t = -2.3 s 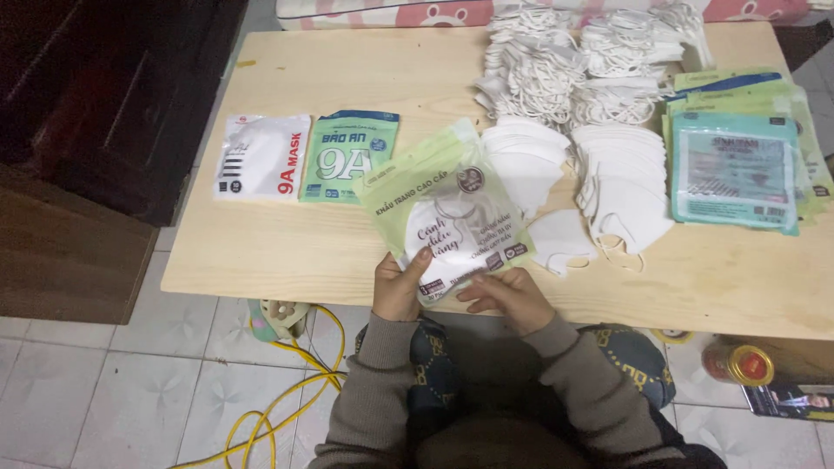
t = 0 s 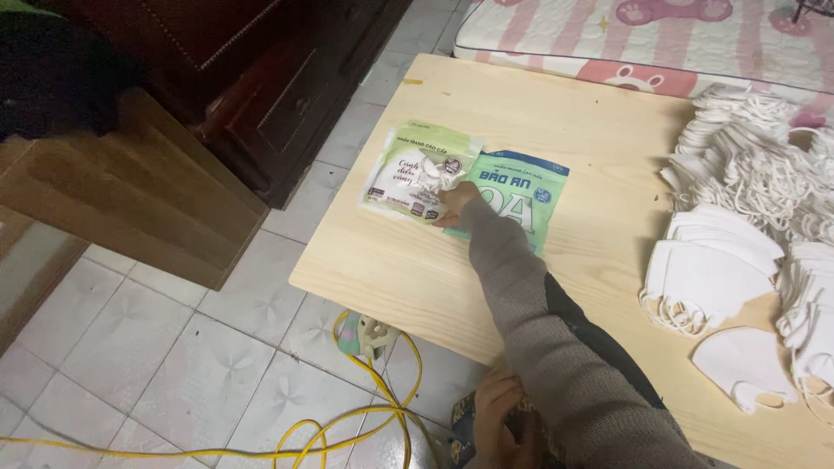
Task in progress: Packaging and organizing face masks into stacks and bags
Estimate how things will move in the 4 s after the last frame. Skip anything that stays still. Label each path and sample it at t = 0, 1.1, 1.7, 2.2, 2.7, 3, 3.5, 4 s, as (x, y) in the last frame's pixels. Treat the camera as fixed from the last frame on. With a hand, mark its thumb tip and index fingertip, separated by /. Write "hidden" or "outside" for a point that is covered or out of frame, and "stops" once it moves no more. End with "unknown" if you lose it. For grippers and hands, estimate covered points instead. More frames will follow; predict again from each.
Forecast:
light green mask package: (420, 173) (582, 189) stops
small bunch of white masks: (743, 365) (743, 365) (743, 365) (716, 356) (748, 370) (731, 361) (703, 314) (693, 298)
white folded mask: hidden hidden hidden hidden hidden (744, 286) (717, 281) (767, 294)
right hand: (436, 190)/(457, 193) (706, 284)/(714, 264) (727, 316)/(731, 290) (703, 349)/(694, 323) (726, 352)/(732, 340) (715, 337)/(725, 325) (733, 294)/(757, 266) (812, 292)/(818, 287)

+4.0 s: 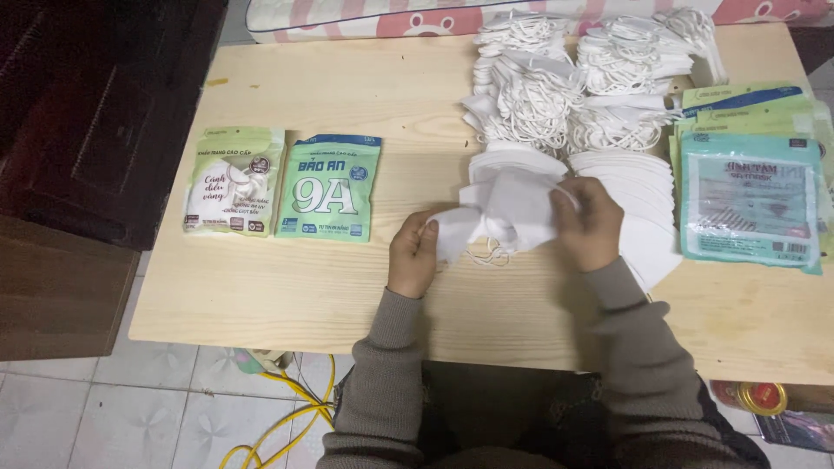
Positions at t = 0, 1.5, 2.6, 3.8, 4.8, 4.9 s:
small bunch of white masks: (453, 232) (447, 229) (450, 232) (482, 254) (476, 245) (476, 243)
white folded mask: hidden (492, 208) (508, 211) (486, 256) (476, 248) (476, 246)
left hand: (429, 220)/(439, 209) (412, 214)/(417, 201) (412, 215)/(417, 203) (450, 225)/(459, 213) (444, 227)/(444, 205) (444, 230)/(448, 206)
right hand: (554, 194)/(558, 188) (509, 204)/(514, 186) (520, 208)/(526, 190) (489, 241)/(489, 237) (497, 241)/(503, 229) (500, 231)/(506, 219)

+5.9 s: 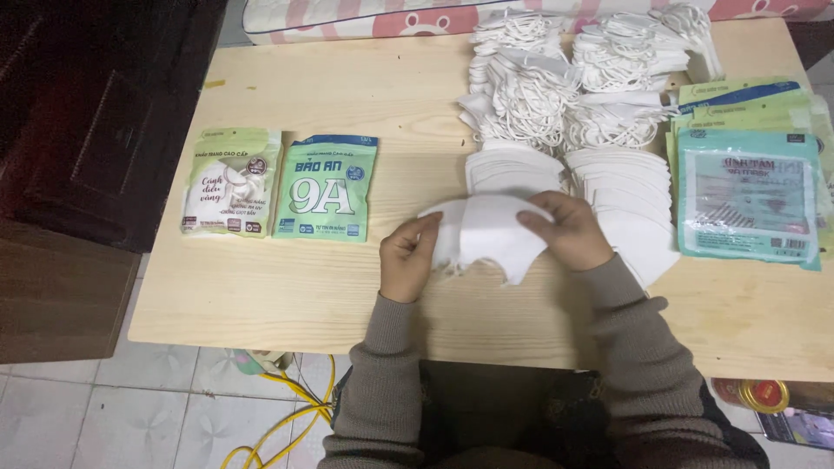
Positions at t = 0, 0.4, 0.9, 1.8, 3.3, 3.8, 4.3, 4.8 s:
small bunch of white masks: (446, 232) (473, 249) (462, 239) (449, 237) (452, 231) (452, 230) (450, 231) (442, 227)
white folded mask: (503, 232) (481, 254) hidden hidden hidden hidden hidden hidden
white folded mask: hidden hidden (506, 191) (512, 222) hidden hidden hidden hidden
left hand: (433, 224)/(440, 213) (448, 231)/(450, 222) (434, 225)/(438, 217) (430, 221)/(435, 215) (423, 218)/(427, 210) stops
right hand: (517, 212)/(515, 207) (494, 228)/(496, 222) (513, 207)/(531, 163) (523, 199)/(527, 188) (516, 203)/(538, 163) (525, 198)/(531, 193) (525, 203)/(531, 180) (545, 184)/(549, 177)

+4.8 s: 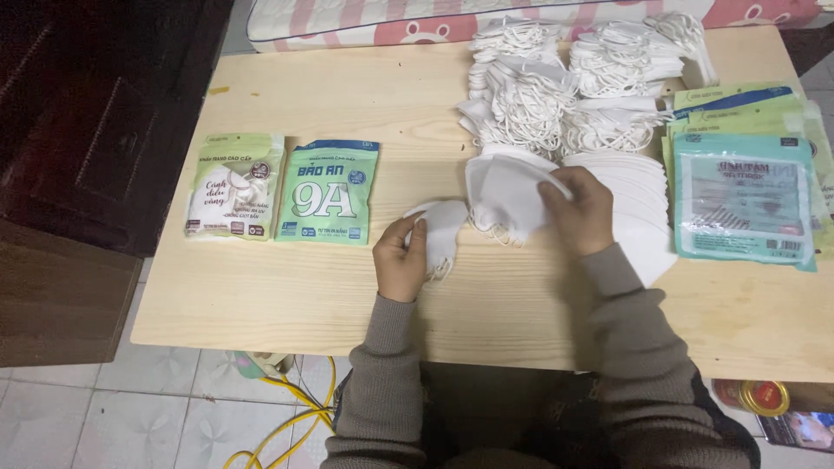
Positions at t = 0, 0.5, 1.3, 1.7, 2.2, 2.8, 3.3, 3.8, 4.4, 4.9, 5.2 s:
small bunch of white masks: (440, 231) (474, 245) (464, 239) (462, 239) (451, 240) (469, 244) (472, 244) (469, 243) (472, 243) (467, 235) (450, 233)
white folded mask: (516, 193) (483, 249) hidden hidden hidden hidden hidden hidden hidden hidden hidden
white folded mask: hidden hidden (503, 192) (503, 203) (509, 219) (480, 244) (477, 247) hidden hidden hidden hidden
white folded mask: hidden hidden hidden hidden hidden hidden hidden (504, 189) (506, 192) (540, 178) (506, 211)
left hand: (420, 220)/(425, 213) (441, 225)/(447, 219) (432, 224)/(436, 218) (431, 224)/(434, 217) (431, 223)/(434, 216) (438, 226)/(439, 218) (438, 227)/(439, 217) (432, 226)/(435, 215) (430, 226)/(440, 214) (443, 239)/(450, 223) (438, 226)/(443, 214)
right hand: (542, 188)/(546, 180) (496, 227)/(496, 219) (520, 214)/(536, 176) (524, 197)/(531, 189) (533, 197)/(535, 191) (496, 222)/(499, 218) (496, 216)/(498, 217) (521, 214)/(537, 177) (519, 213)/(533, 184) (550, 189)/(558, 180) (512, 219)/(519, 194)

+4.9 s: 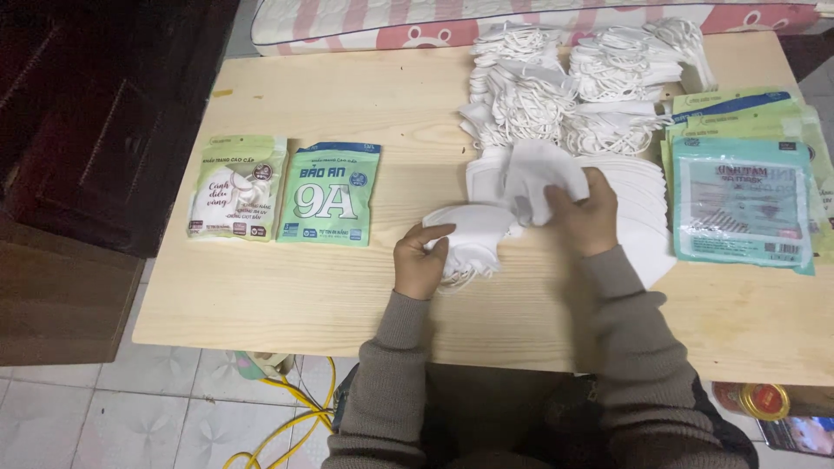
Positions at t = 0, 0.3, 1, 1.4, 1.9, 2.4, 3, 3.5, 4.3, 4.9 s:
white folded mask: (541, 180) (507, 212) hidden hidden hidden hidden hidden hidden hidden hidden
white folded mask: hidden hidden hidden (505, 186) (503, 188) (512, 188) (538, 188) (486, 240) hidden hidden
white folded mask: hidden hidden hidden hidden hidden hidden hidden hidden (507, 180) (522, 170)
left hand: (445, 240)/(452, 224) (439, 227)/(444, 215) (440, 222)/(445, 221) (443, 223)/(448, 221) (433, 224)/(442, 223) (436, 221)/(443, 221) (436, 221)/(441, 221) (436, 220)/(449, 221) (430, 221)/(431, 213) (440, 231)/(453, 220)
right hand: (550, 191)/(559, 182) (513, 220)/(520, 196) (516, 206)/(531, 186) (524, 210)/(541, 177) (531, 195)/(534, 197) (524, 200)/(546, 179) (570, 180)/(568, 175) (509, 220)/(509, 219) (519, 209)/(543, 167) (565, 174)/(567, 173)

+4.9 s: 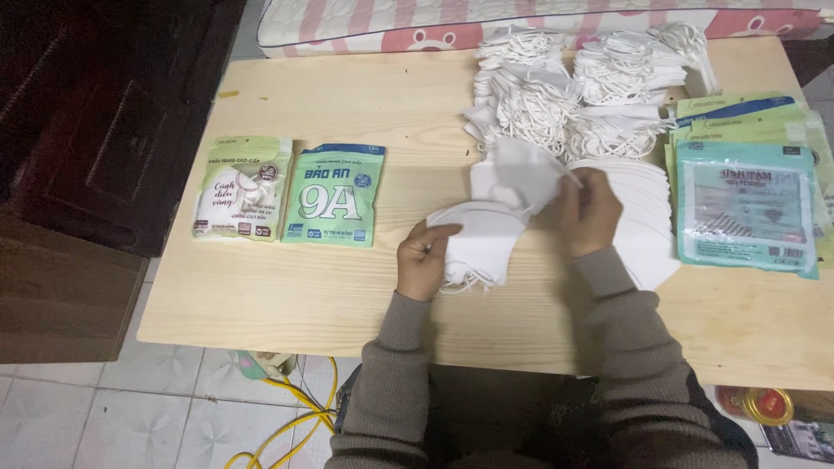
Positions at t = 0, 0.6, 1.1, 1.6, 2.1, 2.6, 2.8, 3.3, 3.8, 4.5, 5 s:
small bunch of white masks: (476, 240) (478, 236) (475, 231) (478, 232) (479, 233) (507, 226) (513, 220) (511, 214) (508, 219) (460, 203) (457, 203)
white folded mask: (525, 175) (488, 232) hidden hidden hidden hidden hidden hidden hidden hidden hidden
white folded mask: hidden hidden hidden (508, 178) (511, 187) (538, 209) (515, 225) hidden hidden hidden hidden
thick stack of white masks: (640, 227) (640, 227) (640, 227) (640, 227) (640, 227) (640, 227) (640, 227) (640, 227) (640, 227) (634, 223) (687, 205)
left hand: (443, 235)/(456, 224) (438, 216)/(453, 218) (441, 220)/(448, 221) (443, 219)/(450, 218) (447, 222)/(453, 221) (482, 203)/(490, 203) (479, 201)/(490, 200) (472, 197)/(477, 191) (468, 204)/(471, 192) (420, 202)/(429, 193) (415, 202)/(424, 193)
right hand: (568, 179)/(570, 178) (528, 215)/(525, 211) (539, 192)/(540, 187) (520, 204)/(543, 152) (538, 194)/(545, 190) (587, 204)/(585, 196) (549, 213)/(546, 209) (552, 209)/(550, 203) (554, 210)/(555, 201) (603, 225)/(633, 185) (681, 214)/(716, 177)

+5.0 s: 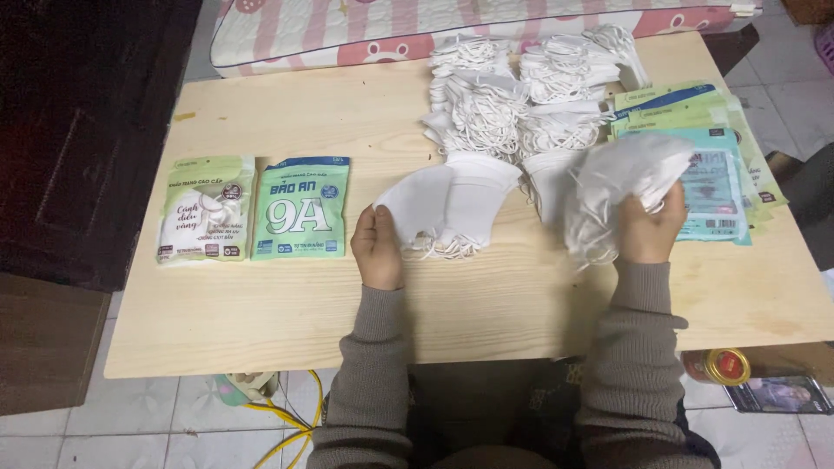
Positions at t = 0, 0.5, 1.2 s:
small bunch of white masks: (418, 206) (421, 208) (447, 235)
thick stack of white masks: (623, 189) (581, 196) (563, 204)
left hand: (378, 208)/(386, 199) (380, 209)/(388, 200) (408, 219)/(418, 212)
right hand: (624, 198)/(649, 162) (591, 202)/(630, 174) (564, 189)/(588, 148)

